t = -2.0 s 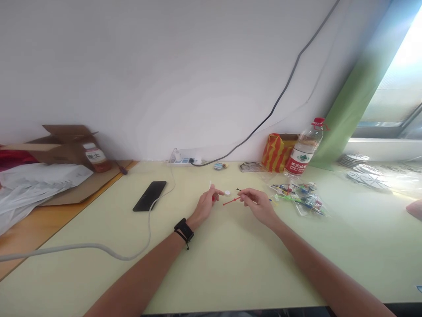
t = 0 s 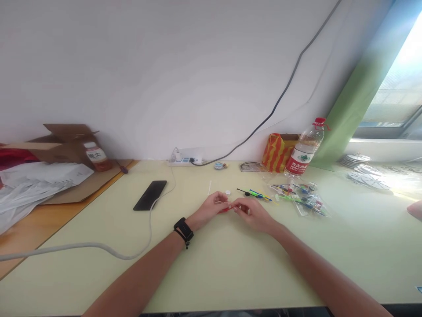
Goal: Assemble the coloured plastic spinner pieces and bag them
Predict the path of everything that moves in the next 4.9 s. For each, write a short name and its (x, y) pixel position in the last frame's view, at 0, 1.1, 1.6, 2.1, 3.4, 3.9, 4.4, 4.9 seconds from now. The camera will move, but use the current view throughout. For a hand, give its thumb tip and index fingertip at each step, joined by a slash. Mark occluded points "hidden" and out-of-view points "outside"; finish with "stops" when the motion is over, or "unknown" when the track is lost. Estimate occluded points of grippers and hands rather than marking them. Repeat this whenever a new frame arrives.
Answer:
red plastic spinner stick: (228, 209) (231, 206) (231, 205) (233, 202) (230, 197) (234, 200) stops
left hand: (230, 204)/(230, 202) (235, 208)/(234, 207) (237, 209)/(236, 209) (233, 201)/(233, 199) (231, 197)/(228, 197) (233, 200)/(231, 200) stops
right hand: (236, 209)/(232, 212) (239, 205)/(235, 207) (237, 202)/(235, 204) (240, 197)/(237, 189) (237, 197)/(235, 192) (238, 198)/(239, 200) (239, 195)/(235, 191) (239, 195)/(240, 199)

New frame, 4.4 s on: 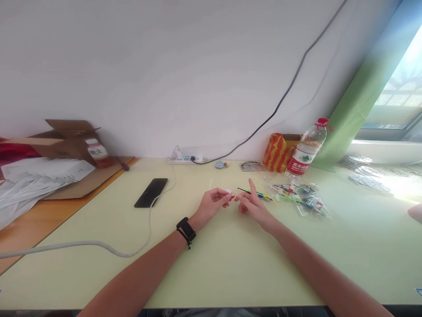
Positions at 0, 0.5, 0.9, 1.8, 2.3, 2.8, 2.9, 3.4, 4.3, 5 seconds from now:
red plastic spinner stick: (233, 197) (234, 199) (236, 202) (241, 198) (245, 195) (246, 193) (247, 192) (247, 193) (247, 193) hidden
white plastic disc: (229, 190) (229, 190) (229, 190) (229, 190) (229, 190) (229, 190) (229, 190) (229, 190) (229, 190) (229, 204)
white plastic stick: (211, 184) (211, 184) (211, 184) (220, 194) (222, 193) (223, 193) (221, 193) hidden hidden hidden
left hand: (233, 197)/(231, 197) (233, 199)/(232, 199) (233, 201)/(231, 197) (218, 199)/(221, 199) (213, 194)/(220, 191) (220, 194)/(224, 196) (219, 194)/(224, 195) (215, 195)/(224, 195) (216, 194)/(226, 192) (223, 202)/(235, 204)
right hand: (240, 194)/(236, 190) (241, 194)/(241, 198) (235, 203)/(235, 205) (244, 205)/(240, 207) (239, 207)/(237, 205) (237, 211)/(235, 210) (237, 211)/(235, 210) (238, 212)/(235, 211) (238, 211)/(237, 210) (242, 206)/(237, 198)

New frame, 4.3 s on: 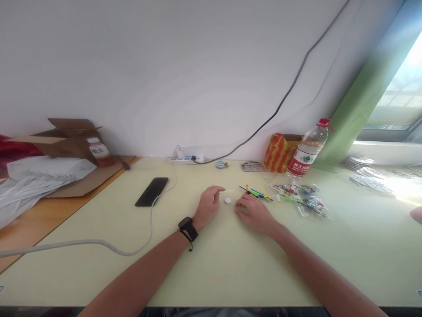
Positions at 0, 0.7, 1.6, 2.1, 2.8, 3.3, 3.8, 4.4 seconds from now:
white plastic disc: (228, 200) (229, 204) (232, 202) (233, 203) (233, 206) stops
left hand: (217, 193)/(226, 192) (223, 202)/(235, 204) (231, 203)/(235, 201) (233, 205)/(236, 206) (235, 207)/(236, 208) stops
right hand: (239, 210)/(237, 210) (242, 206)/(238, 198) (239, 204)/(236, 206) (241, 206)/(237, 207) (240, 206)/(237, 209) (241, 207)/(237, 209) (240, 209)/(236, 208) (241, 208)/(238, 212)

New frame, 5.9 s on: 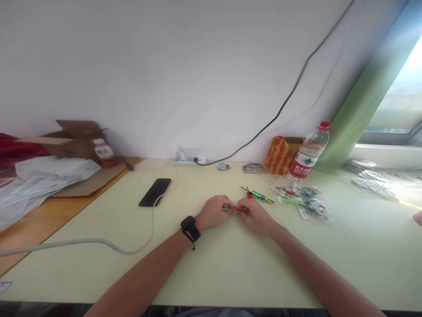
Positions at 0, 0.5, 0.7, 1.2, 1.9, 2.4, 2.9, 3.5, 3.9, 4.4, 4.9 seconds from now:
black plastic spinner: (250, 192) (250, 192) (250, 192) (245, 195) (237, 199) (231, 205) (229, 206) stops
green plastic spinner: (257, 195) (257, 195) (257, 195) hidden hidden (233, 207) (236, 205) stops
clear plastic bag: hidden hidden hidden hidden hidden hidden hidden (251, 176) (238, 184) (230, 183) (227, 180)
left hand: (235, 210)/(236, 213) (236, 211)/(236, 214) (236, 211)/(237, 214) (226, 192)/(231, 197) (238, 212)/(237, 193) (241, 213)/(242, 201) (241, 212)/(239, 197) (246, 185)/(242, 161) (234, 179)/(227, 181) (226, 175)/(227, 176) (227, 171)/(231, 171)
right hand: (242, 212)/(241, 215) (242, 212)/(241, 215) (241, 212)/(241, 215) (244, 196)/(244, 201) (243, 205)/(235, 199) (240, 205)/(234, 201) unknown

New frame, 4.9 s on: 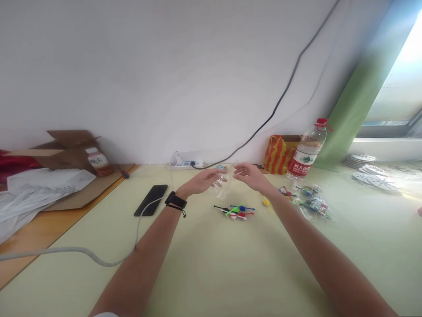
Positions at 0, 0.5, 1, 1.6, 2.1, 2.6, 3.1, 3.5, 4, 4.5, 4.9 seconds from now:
yellow plastic spinner: (266, 203) (266, 203) (266, 203) (266, 203) (266, 203) (266, 203) (263, 196) (243, 167) (239, 168) hidden hidden
clear plastic bag: (224, 184) (230, 178) (229, 180) (232, 188) (228, 190) (227, 189) (226, 188) (224, 186) (223, 185) (224, 180) (222, 180)
left hand: (223, 175)/(228, 174) (223, 182)/(224, 178) (224, 179)/(221, 182) (232, 191)/(241, 184) (231, 209)/(238, 200) (223, 203)/(227, 184) (221, 201)/(226, 183) (225, 197)/(229, 182) (226, 194)/(232, 180) (221, 188)/(228, 178) (219, 190)/(224, 180)
right hand: (232, 175)/(234, 169) (240, 171)/(240, 171) (240, 177)/(238, 176) (242, 198)/(223, 197) (236, 182)/(228, 203) (261, 195)/(262, 194) (263, 188)/(261, 187) (255, 159)/(256, 158) (251, 158)/(252, 158) (240, 170)/(239, 173) (254, 211)/(253, 209)

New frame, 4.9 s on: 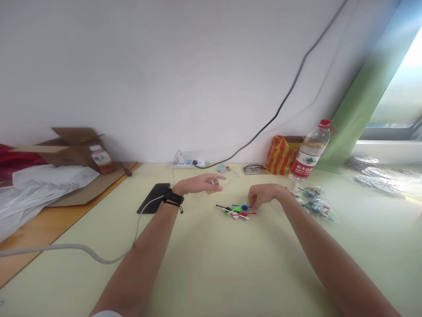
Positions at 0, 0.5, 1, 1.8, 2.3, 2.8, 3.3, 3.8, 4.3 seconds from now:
green plastic spinner: (237, 209) (237, 209) (237, 209) (237, 209) (237, 209) (237, 209) (239, 208) (250, 174) (228, 187)
blue plastic spinner: (245, 208) (246, 175) (233, 172) (237, 179) (236, 180) (219, 182) (213, 186) (211, 188) (221, 189)
clear plastic bag: (225, 180) (224, 182) (224, 183) (225, 186) (228, 186) (222, 184) (220, 186) (221, 186) (226, 188)
left hand: (222, 189)/(227, 180) (223, 189)/(229, 181) (226, 189)/(233, 181) (226, 189)/(235, 182) (232, 193)/(241, 186) (221, 186)/(229, 178) (216, 185)/(224, 182) (216, 183)/(226, 181) (225, 187)/(236, 182)
right hand: (256, 211)/(255, 209) (255, 174)/(254, 176) (244, 171)/(240, 170) (243, 176)/(240, 175) (240, 175)/(243, 175) (243, 183)/(242, 184) (249, 209)/(248, 207) (256, 174)/(258, 178) (235, 182)/(239, 182)

